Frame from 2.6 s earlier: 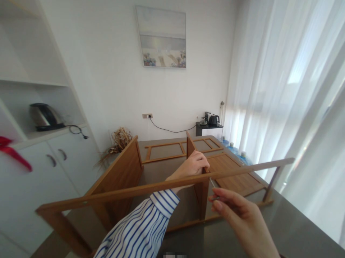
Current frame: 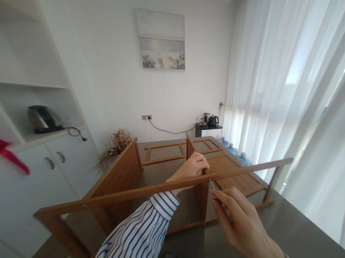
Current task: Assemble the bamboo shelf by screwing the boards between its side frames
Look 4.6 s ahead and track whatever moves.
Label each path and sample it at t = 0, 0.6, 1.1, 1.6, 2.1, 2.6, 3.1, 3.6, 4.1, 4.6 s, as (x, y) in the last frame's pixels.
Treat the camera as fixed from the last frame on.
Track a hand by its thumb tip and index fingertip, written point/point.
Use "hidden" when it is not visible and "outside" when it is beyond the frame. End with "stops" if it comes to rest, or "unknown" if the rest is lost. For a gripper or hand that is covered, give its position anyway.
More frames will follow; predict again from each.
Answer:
right hand: (217, 205)/(211, 193) (226, 198)/(218, 195) (226, 208)/(215, 197) (216, 205)/(212, 199) (218, 210)/(210, 199) (219, 202)/(217, 201) (224, 207)/(216, 198) (228, 217)/(216, 201) (219, 203)/(215, 196) (220, 204)/(216, 199)

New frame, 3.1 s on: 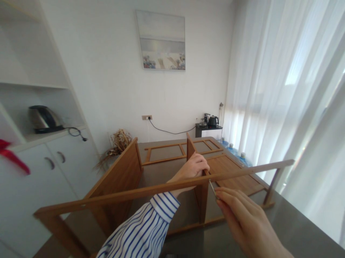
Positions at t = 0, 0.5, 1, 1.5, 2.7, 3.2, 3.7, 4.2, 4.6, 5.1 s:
right hand: (223, 207)/(215, 199) (227, 218)/(215, 201) (218, 203)/(214, 197) (220, 205)/(215, 199) (216, 209)/(209, 198) (216, 208)/(213, 198) (213, 204)/(214, 201) (216, 206)/(214, 199) (214, 204)/(215, 201) (212, 203)/(215, 201)

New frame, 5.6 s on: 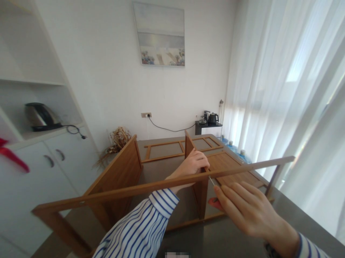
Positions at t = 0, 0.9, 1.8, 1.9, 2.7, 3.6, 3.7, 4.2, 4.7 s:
metal hex key: (212, 182) (212, 181) (211, 182) (211, 182) (215, 191) (222, 235) (221, 236) stops
left hand: (208, 165)/(207, 172) (205, 170)/(208, 172) (205, 170)/(208, 172) (205, 170)/(208, 172) (203, 170)/(209, 172) (164, 224)/(174, 208) (159, 242)/(167, 232) outside outside
right hand: (215, 202)/(215, 193) (220, 204)/(216, 192) (216, 203)/(214, 191) (215, 201)/(214, 193) (223, 214)/(218, 207) (238, 256)/(226, 247) (237, 257)/(225, 249) outside/(221, 246) outside/(215, 256)

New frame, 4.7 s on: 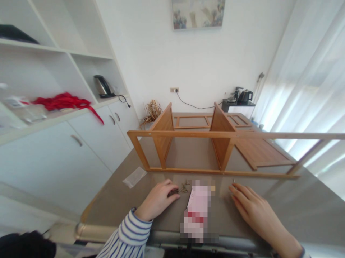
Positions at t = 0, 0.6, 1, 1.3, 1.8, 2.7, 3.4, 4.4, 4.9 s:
bamboo side frame with attached boards: (225, 150) (225, 150) (225, 150) (225, 150) (225, 150) (227, 145) (223, 122) (223, 118) (223, 118)
left hand: (179, 196)/(180, 192) (177, 193)/(179, 193) (175, 189)/(177, 188) (190, 183)/(189, 184) (217, 180)/(214, 180) (218, 169)/(215, 170) (217, 154)/(213, 151) (218, 149)/(212, 148) (217, 150)/(212, 148)
right hand: (236, 199)/(230, 188) (227, 202)/(220, 191) (225, 202)/(218, 193) (215, 197)/(209, 190) (219, 187)/(215, 185) (238, 167)/(236, 167) (240, 151)/(239, 150) (239, 146)/(237, 146) (239, 147)/(237, 146)

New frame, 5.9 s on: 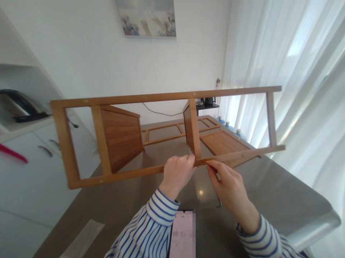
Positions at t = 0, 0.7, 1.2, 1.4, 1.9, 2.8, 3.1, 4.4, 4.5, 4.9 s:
metal hex key: (219, 203) (219, 203) (219, 203) (219, 203) (219, 203) (219, 203) (219, 203) (212, 172) (209, 169) (205, 168)
right hand: (211, 170)/(206, 165) (207, 170)/(202, 168) (204, 167)/(201, 167) (204, 167)/(203, 166) (205, 169)/(202, 165) (212, 176)/(212, 170) (223, 196)/(229, 204) (218, 179)/(215, 177) (216, 176)/(214, 175) (211, 174)/(209, 174)

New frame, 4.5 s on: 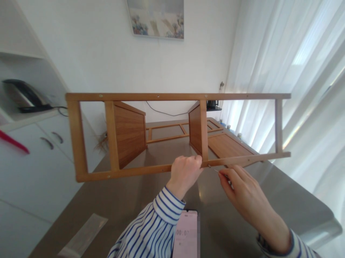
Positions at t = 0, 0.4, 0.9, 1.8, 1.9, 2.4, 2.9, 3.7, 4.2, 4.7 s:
metal hex key: (216, 170) (211, 169) (210, 168) (207, 168) (206, 168) (207, 168) (211, 167) stops
right hand: (223, 177)/(220, 176) (219, 175)/(215, 175) (217, 175)/(215, 179) (210, 174)/(207, 174) (209, 178)/(205, 172) (213, 182)/(208, 170) (221, 181)/(220, 178) (222, 176)/(220, 168) (224, 182)/(220, 177) (221, 182)/(216, 177)

